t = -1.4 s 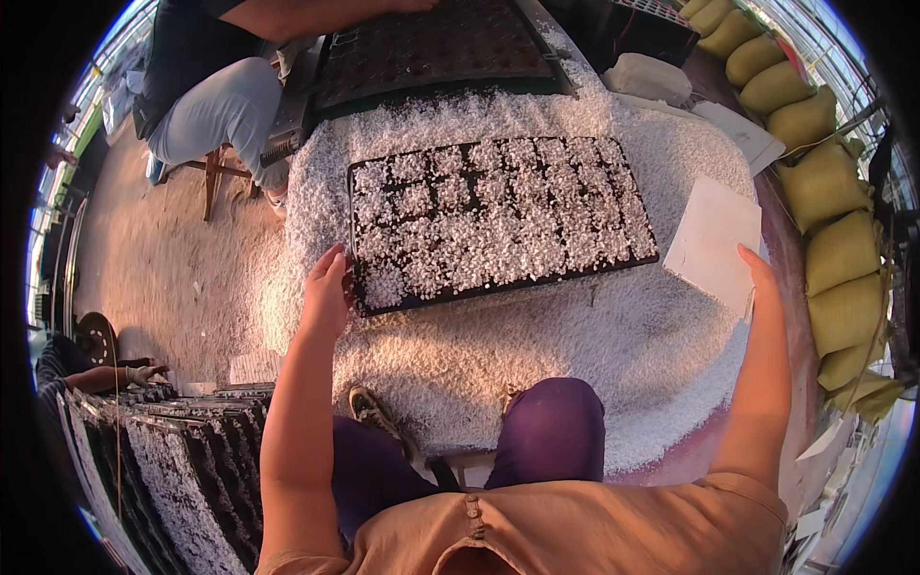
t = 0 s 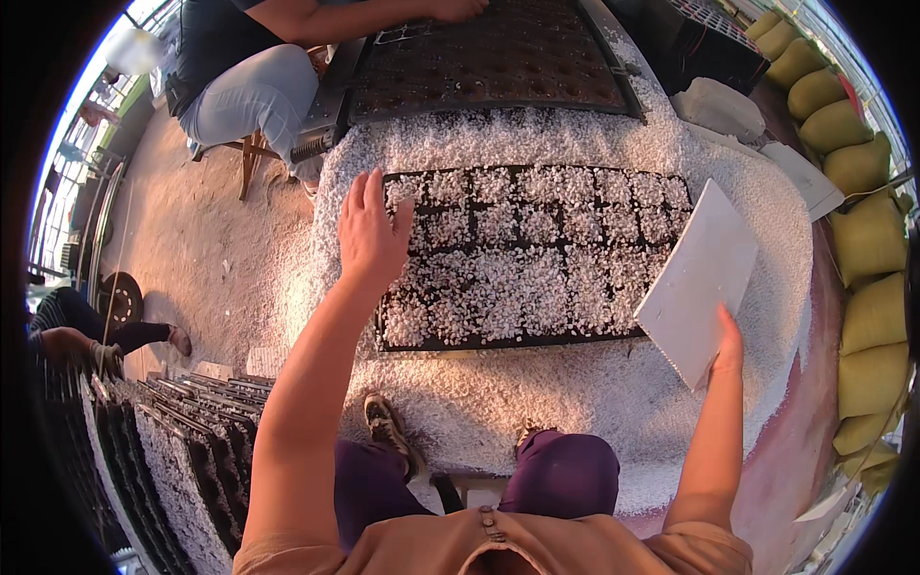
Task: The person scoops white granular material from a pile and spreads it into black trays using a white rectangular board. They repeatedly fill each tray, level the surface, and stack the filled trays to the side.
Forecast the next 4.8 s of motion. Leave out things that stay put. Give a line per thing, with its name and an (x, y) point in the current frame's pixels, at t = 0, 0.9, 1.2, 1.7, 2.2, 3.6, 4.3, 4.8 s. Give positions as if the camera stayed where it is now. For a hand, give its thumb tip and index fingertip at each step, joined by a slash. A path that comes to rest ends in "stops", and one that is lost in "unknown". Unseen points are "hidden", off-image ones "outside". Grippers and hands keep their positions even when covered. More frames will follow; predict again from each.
white rectangular scraping board: (699, 280) (538, 258) (168, 435) (277, 334) (553, 250) (668, 330) (707, 347) (652, 431)
black seedling tray: (529, 256) (240, 439) (204, 566) (238, 537) (234, 540) (159, 507) stops
left hand: (415, 207)/(386, 178) (150, 487)/(154, 484) outside outside outside (309, 469)/(308, 451) (289, 450)/(294, 440) (456, 205)/(463, 213)
right hand: (723, 305)/(709, 296) (621, 296)/(590, 236) (163, 434)/(168, 398) (284, 331)/(287, 307) (574, 245)/(570, 220) (676, 350)/(690, 318) (715, 394)/(721, 379) (657, 439)/(647, 449)

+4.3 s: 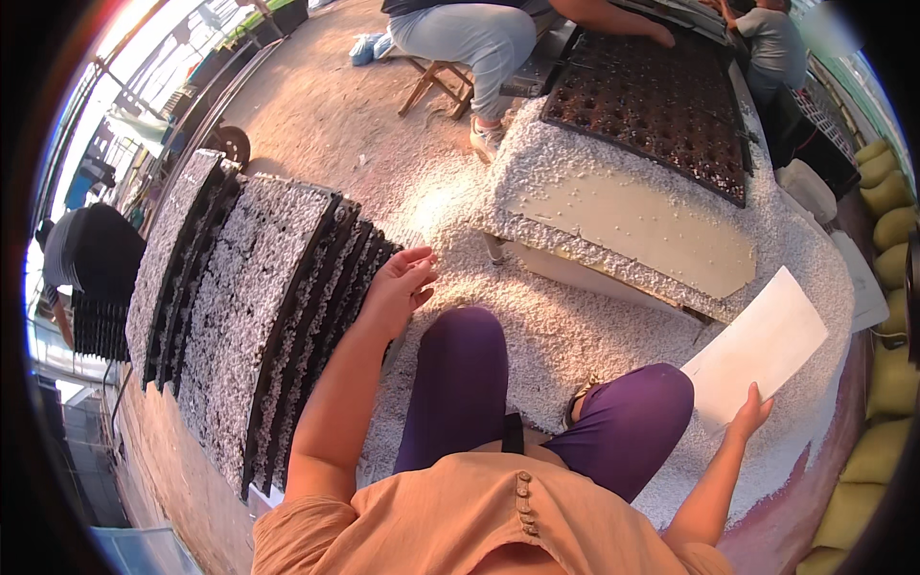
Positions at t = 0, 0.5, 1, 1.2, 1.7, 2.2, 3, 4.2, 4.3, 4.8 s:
white rectangular scraping board: (756, 345) (679, 436) (744, 376) (764, 353) (788, 241) (780, 186) (494, 154) (766, 271) (759, 271) (764, 213)
black seedling tray: (647, 122) (647, 122) (657, 131) (662, 158) (666, 177) (646, 192) (650, 183) (643, 199) (647, 201) (557, 182)
left hand: (425, 258)/(431, 256) (623, 156)/(623, 166) (632, 151)/(629, 167) (639, 189)/(631, 206) (567, 178)/(563, 165) (529, 188)/(530, 187) (537, 189)/(542, 183) (540, 145)/(538, 151) (546, 146)/(538, 155) (414, 126)/(398, 135)
right hand: (754, 385)/(759, 382) (683, 442)/(668, 454) (735, 384)/(727, 386) (748, 391)/(742, 385) (812, 259)/(819, 262) (785, 196)/(792, 191) (481, 171)/(482, 150) (782, 283)/(774, 284) (770, 279)/(762, 280) (788, 227)/(781, 214)

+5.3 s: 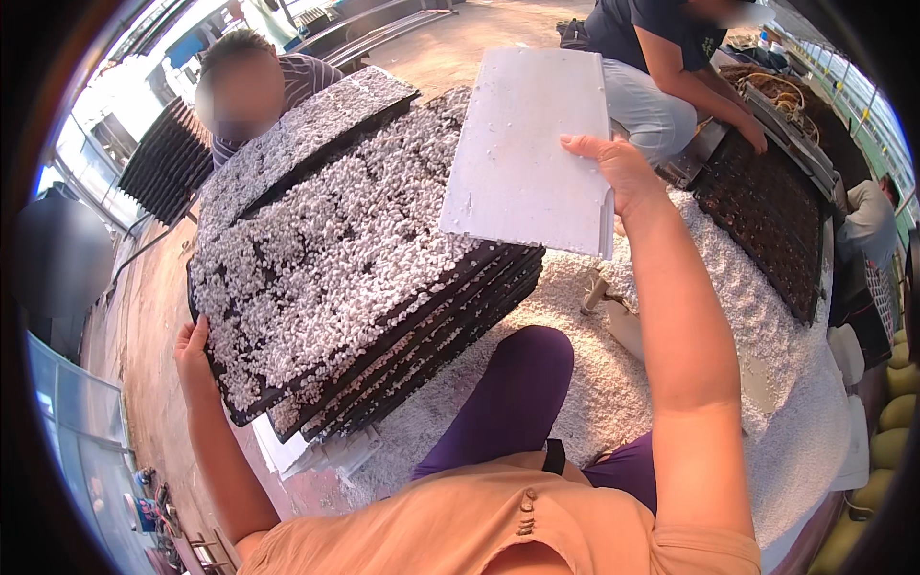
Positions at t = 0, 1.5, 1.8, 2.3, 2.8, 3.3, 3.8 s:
white rectangular scraping board: (529, 149) (745, 492) (639, 542) (714, 511) (777, 471) (829, 311) (762, 223)
black seedling tray: (352, 244) (456, 146) stops
black seedling tray: (755, 223) (755, 223) (755, 223) (758, 235) (743, 286) (718, 274) (734, 284)
left hand: (204, 315)/(209, 321) (676, 247)/(677, 236) (726, 233)/(722, 239) (739, 236)/(738, 247) (723, 309)/(714, 320) (650, 238)/(647, 233) (654, 250)/(656, 249)
right hand: (578, 140)/(573, 137) (735, 518)/(736, 516) (639, 548)/(623, 546) (711, 490)/(702, 487) (779, 487)/(777, 489) (840, 327)/(847, 329) (754, 257)/(758, 255)

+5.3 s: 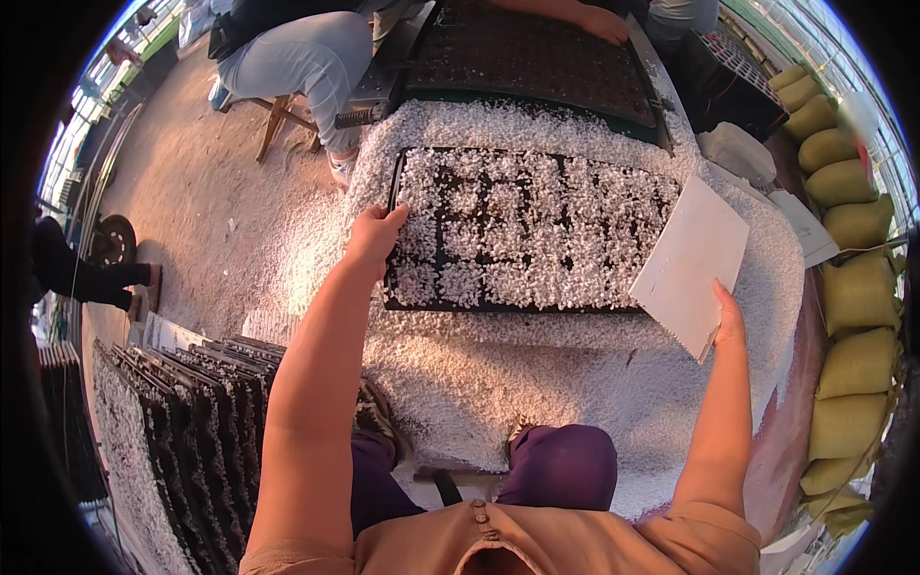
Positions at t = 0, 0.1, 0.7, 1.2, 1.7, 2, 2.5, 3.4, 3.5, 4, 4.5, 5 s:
white rectangular scraping board: (691, 264) (683, 261) (666, 92) (145, 349) (562, 307) (570, 298) (396, 473) (386, 473) (384, 476) (349, 453) (337, 429) (571, 374)
black seedling tray: (532, 230) (526, 235) (175, 450) (179, 574) (172, 522) outside outside (153, 561) (149, 562) (121, 513) hidden hidden
stack of filled black trays: (194, 446) (194, 446) (194, 446) (194, 446) (194, 446) (194, 446) (194, 446) (196, 557) (189, 563) (211, 554) outside outside
right hand: (716, 282)/(706, 276) (706, 279)/(697, 271) (764, 120)/(695, 85) (135, 324)/(155, 298) (650, 329)/(621, 316) (615, 343)/(610, 326) (428, 479)/(428, 466) (415, 482)/(419, 469) (415, 484)/(417, 470) (369, 458)/(373, 449) (361, 431)/(370, 418) (618, 379)/(612, 365)

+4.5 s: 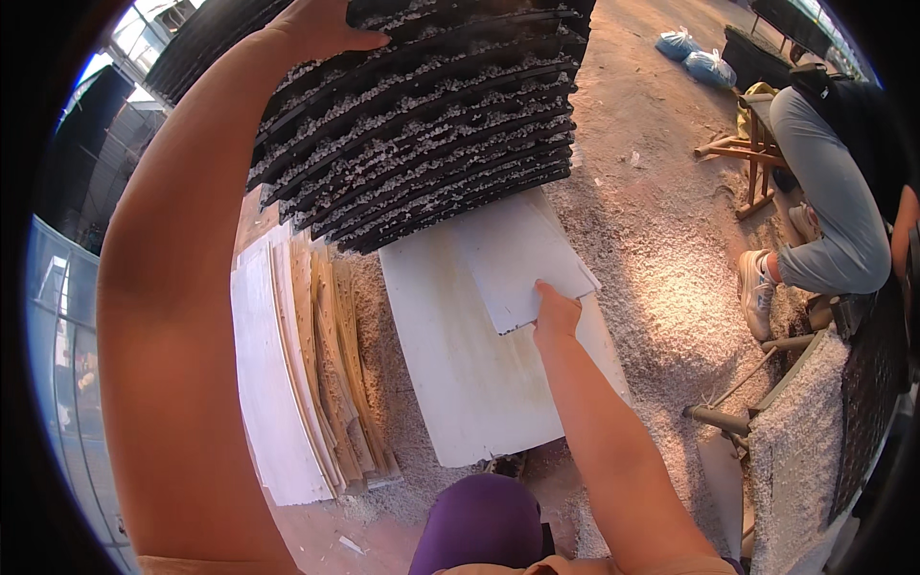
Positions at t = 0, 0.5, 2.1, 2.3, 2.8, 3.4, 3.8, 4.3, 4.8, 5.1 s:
white rectangular scraping board: (523, 262) (679, 448) (772, 481) (806, 507) outside outside outside outside (699, 540) (724, 544)
black seedling tray: (867, 402) (867, 402) (867, 402) (867, 402) (867, 402) (867, 402) (867, 402) (849, 392) (832, 375) (832, 375)
long white plastic panel: (276, 374) (276, 374) (352, 338) (456, 283) (500, 275) (520, 184) stops
stack of filled black trays: (417, 122) (304, 251) (304, 251) (304, 251) (304, 251) hidden hidden hidden hidden hidden
left hand: (379, 42)/outside (326, 435)/(324, 428) (216, 409)/(229, 399) (304, 339)/(319, 332) (381, 324)/(383, 326) (497, 241)/(496, 235) (785, 358)/(775, 365) (776, 305)/(767, 317) (785, 334)/(778, 333) (799, 347)/(814, 329)
right hand: (538, 285)/(551, 289) (698, 487)/(700, 476) (782, 551)/(790, 529) outside/(796, 570) outside outside outside outside (708, 559)/(705, 562) outside/(677, 570)

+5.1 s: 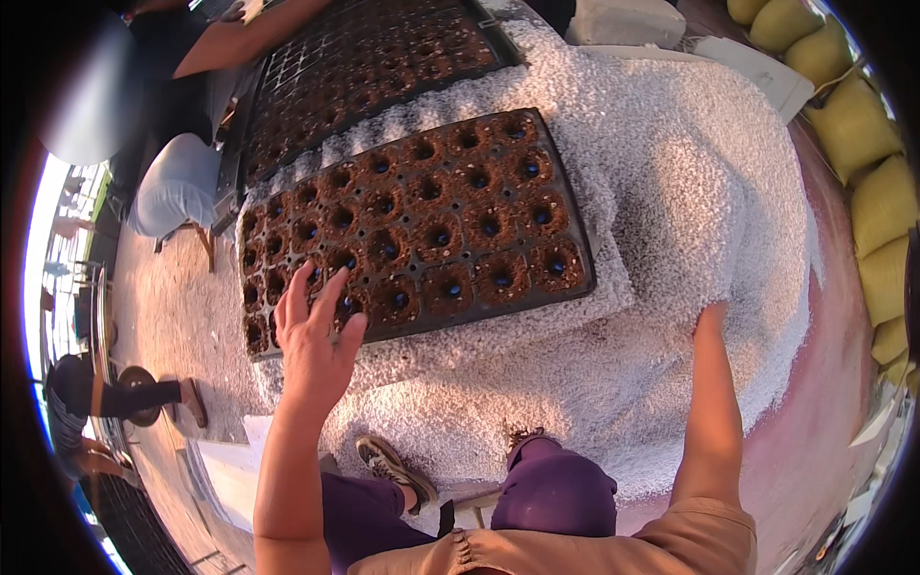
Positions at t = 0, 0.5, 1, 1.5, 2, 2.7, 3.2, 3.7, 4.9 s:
white rectangular scraping board: (690, 230) (749, 197) (566, 146) (554, 173) (271, 331) (424, 254) (611, 190) (430, 279) (363, 375)
black seedling tray: (410, 230) (405, 241) (366, 238) (362, 274) (370, 275) (355, 288) (373, 275) (299, 415) (333, 486)
left hand: (355, 320)/(340, 283) (416, 305)/(390, 275) (292, 327)/(280, 317) (300, 360)/(292, 338) (314, 365)/(310, 347) (290, 346)/(295, 347) (270, 307)/(278, 307) (254, 448)/(261, 451) (358, 561)/(363, 559)
right hand: (715, 294)/(706, 291) (785, 210)/(776, 208) (633, 129)/(652, 106) (575, 177)/(572, 145) (286, 356)/(274, 338) (436, 251)/(451, 227) (651, 202)/(646, 198) (451, 303)/(464, 263) (368, 382)/(358, 343)

